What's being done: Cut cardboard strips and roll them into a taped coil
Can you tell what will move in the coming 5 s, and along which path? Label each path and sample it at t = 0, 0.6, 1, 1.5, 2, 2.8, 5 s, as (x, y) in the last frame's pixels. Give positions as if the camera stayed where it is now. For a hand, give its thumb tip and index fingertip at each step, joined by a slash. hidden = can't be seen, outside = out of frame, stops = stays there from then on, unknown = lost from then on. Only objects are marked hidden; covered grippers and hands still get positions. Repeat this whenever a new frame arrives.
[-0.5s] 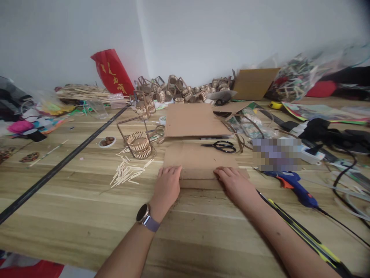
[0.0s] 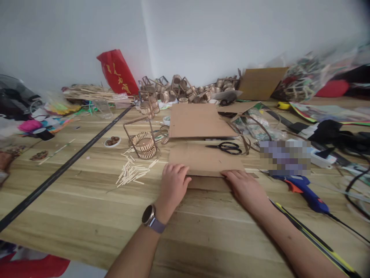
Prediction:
brown cardboard strip: (207, 182) (197, 177) (214, 177) (214, 179) (205, 176) (210, 179) (213, 180)
yellow and black utility knife: (313, 241) (313, 241) (305, 232) (303, 211) (352, 244) stops
left hand: (187, 174)/(189, 170) (169, 172)/(166, 177) (201, 191)/(203, 176) (200, 190)/(202, 175) (183, 172)/(179, 168) (181, 179)/(183, 175) (185, 183)/(191, 184)
right hand: (233, 182)/(220, 174) (227, 181)/(219, 178) (262, 197)/(263, 192) (277, 195)/(276, 191) (240, 181)/(234, 178) (242, 184)/(237, 182) unknown

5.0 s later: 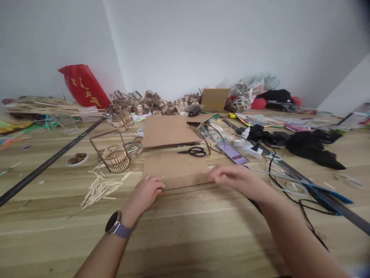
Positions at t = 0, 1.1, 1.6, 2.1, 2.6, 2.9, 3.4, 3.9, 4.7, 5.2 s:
left hand: (159, 189)/(165, 189) (153, 193)/(162, 186) (152, 192)/(162, 186) (145, 194)/(159, 187) (143, 194)/(156, 185) (141, 194)/(156, 186) stops

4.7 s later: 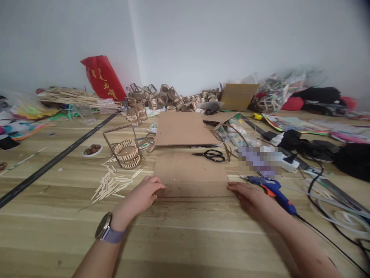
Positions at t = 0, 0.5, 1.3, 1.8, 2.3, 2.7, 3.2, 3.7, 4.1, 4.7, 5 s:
left hand: (152, 196)/(166, 190) (152, 196)/(165, 192) (153, 196)/(164, 191) (155, 196)/(166, 191) (156, 197)/(167, 191) (156, 197)/(167, 191) (154, 196)/(166, 191) (155, 196)/(167, 191) (156, 197)/(166, 191) (155, 195)/(166, 193) (169, 194)/(174, 199)

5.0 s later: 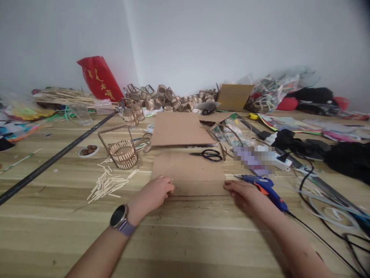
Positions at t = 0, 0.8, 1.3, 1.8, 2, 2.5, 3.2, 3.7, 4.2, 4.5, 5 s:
yellow and black utility knife: hidden (316, 250) (316, 250) (316, 250) (316, 250) (316, 250) (316, 250) (316, 250) (275, 209) (268, 217) (246, 216)
left hand: (165, 194)/(170, 198) (174, 189)/(191, 192) (176, 186)/(189, 190) (181, 196)/(189, 191) (180, 195)/(189, 192) (179, 195)/(189, 192) (187, 189)/(187, 194) (187, 189)/(201, 191) (186, 189)/(201, 191) (188, 190)/(201, 191) (192, 197)/(200, 190)
right hand: (234, 193)/(223, 190) (236, 193)/(223, 191) (233, 192)/(223, 189) (233, 192)/(223, 189) (234, 192)/(222, 189) (234, 192)/(222, 188) (234, 191)/(222, 188) (249, 192)/(240, 188) (268, 215)/(268, 210) (246, 201)/(245, 200) (237, 200)/(239, 203)

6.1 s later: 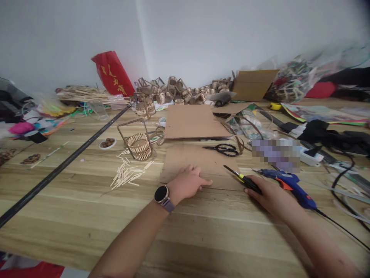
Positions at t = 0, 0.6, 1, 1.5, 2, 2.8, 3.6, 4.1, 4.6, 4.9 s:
yellow and black utility knife: (249, 183) (248, 183) (261, 178) (263, 192) (259, 203) (245, 189) (259, 213) (259, 213) (252, 214) (263, 210)
gray and black pen: (210, 148) (210, 148) (210, 148) (210, 148) (210, 148) (210, 148) (211, 145) (203, 145) (273, 217) (290, 221)
right hand: (247, 187)/(241, 182) (247, 187)/(241, 182) (249, 180)/(249, 180) (253, 178)/(246, 185) (247, 191)/(236, 185) (240, 194)/(235, 192) (212, 150)/(212, 145) (206, 149)/(206, 143) (271, 220)/(263, 223) (279, 219)/(278, 222)

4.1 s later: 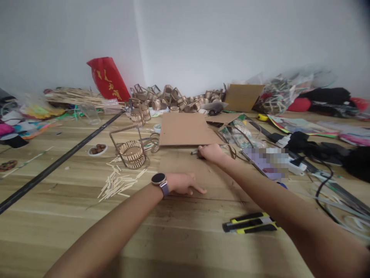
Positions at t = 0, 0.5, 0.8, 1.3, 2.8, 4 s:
brown cardboard strip: (203, 193) (204, 192) (205, 191) (205, 192) (193, 192) (203, 192)
yellow and black utility knife: (250, 224) (245, 225) (256, 220) (265, 196) (270, 211) (270, 211)
gray and black pen: (197, 153) (265, 228) (281, 233) (279, 206) (220, 196) (268, 197)
left hand: (192, 194)/(205, 193) (190, 194)/(205, 193) (189, 193)/(204, 193) (189, 193)/(204, 193) (190, 190)/(198, 197) (190, 191)/(212, 194)
right hand: (199, 157)/(200, 151) (263, 231)/(256, 234) (271, 230)/(270, 233) (264, 201)/(265, 201) (200, 198)/(199, 199) (252, 197)/(253, 200)

